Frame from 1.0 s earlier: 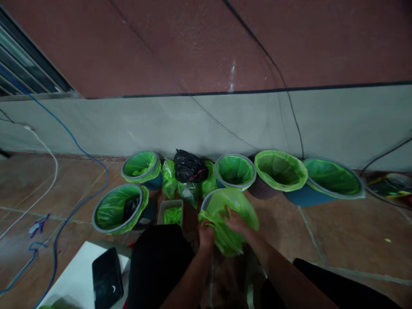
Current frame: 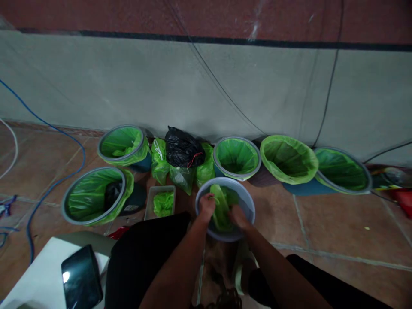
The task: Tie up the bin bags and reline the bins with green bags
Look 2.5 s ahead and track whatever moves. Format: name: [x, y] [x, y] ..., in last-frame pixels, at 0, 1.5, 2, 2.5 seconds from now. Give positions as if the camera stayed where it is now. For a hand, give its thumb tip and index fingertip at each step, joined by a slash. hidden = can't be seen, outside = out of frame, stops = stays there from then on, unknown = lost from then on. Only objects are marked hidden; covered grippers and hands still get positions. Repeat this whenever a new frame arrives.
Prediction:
green bin bag: [223, 208] [234, 218] [232, 214] [234, 215]
left hand: [212, 200]/[215, 197] [211, 203]/[218, 193] [218, 198]/[224, 195] [223, 194]/[224, 195]

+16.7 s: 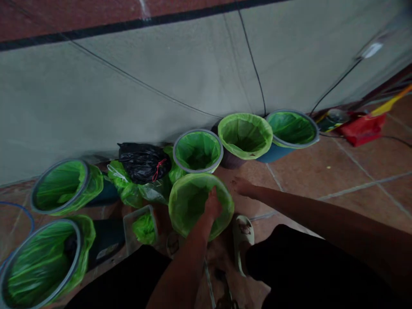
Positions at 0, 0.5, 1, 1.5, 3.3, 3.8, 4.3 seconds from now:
green bin bag: [199, 205] [199, 203] [199, 204] [202, 204] [200, 207] [221, 225] [220, 225]
pale blue-grey round bin: [200, 209] [200, 209] [200, 209] [200, 209] [201, 211] [221, 228] [220, 228]
left hand: [217, 202]/[218, 190] [224, 195]/[223, 196] [219, 198]/[219, 197] [216, 182]/[219, 189] [225, 239]/[223, 220] [184, 213]/[178, 203] [177, 219]/[181, 214]

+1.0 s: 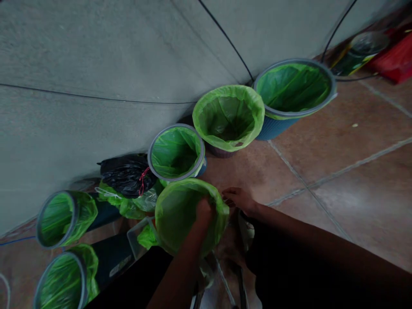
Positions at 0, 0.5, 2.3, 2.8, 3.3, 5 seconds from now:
green bin bag: [188, 215] [188, 218] [189, 219] [213, 239] [214, 236] [211, 225]
pale blue-grey round bin: [191, 218] [191, 218] [190, 223] [214, 241] [214, 239] [212, 228]
left hand: [212, 202]/[212, 200] [200, 188]/[206, 195] [221, 252]/[218, 229] [165, 237]/[159, 225] [165, 239]/[171, 230] unknown
right hand: [222, 193]/[222, 196] [209, 190]/[209, 188] unknown

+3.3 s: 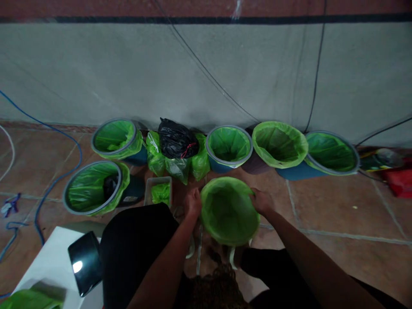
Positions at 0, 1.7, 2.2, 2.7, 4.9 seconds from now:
green bin bag: [229, 211] [226, 205] [226, 198] stops
pale blue-grey round bin: [229, 213] [226, 208] [225, 200] stops
right hand: [250, 195]/[249, 192] [255, 200]/[261, 197] unknown

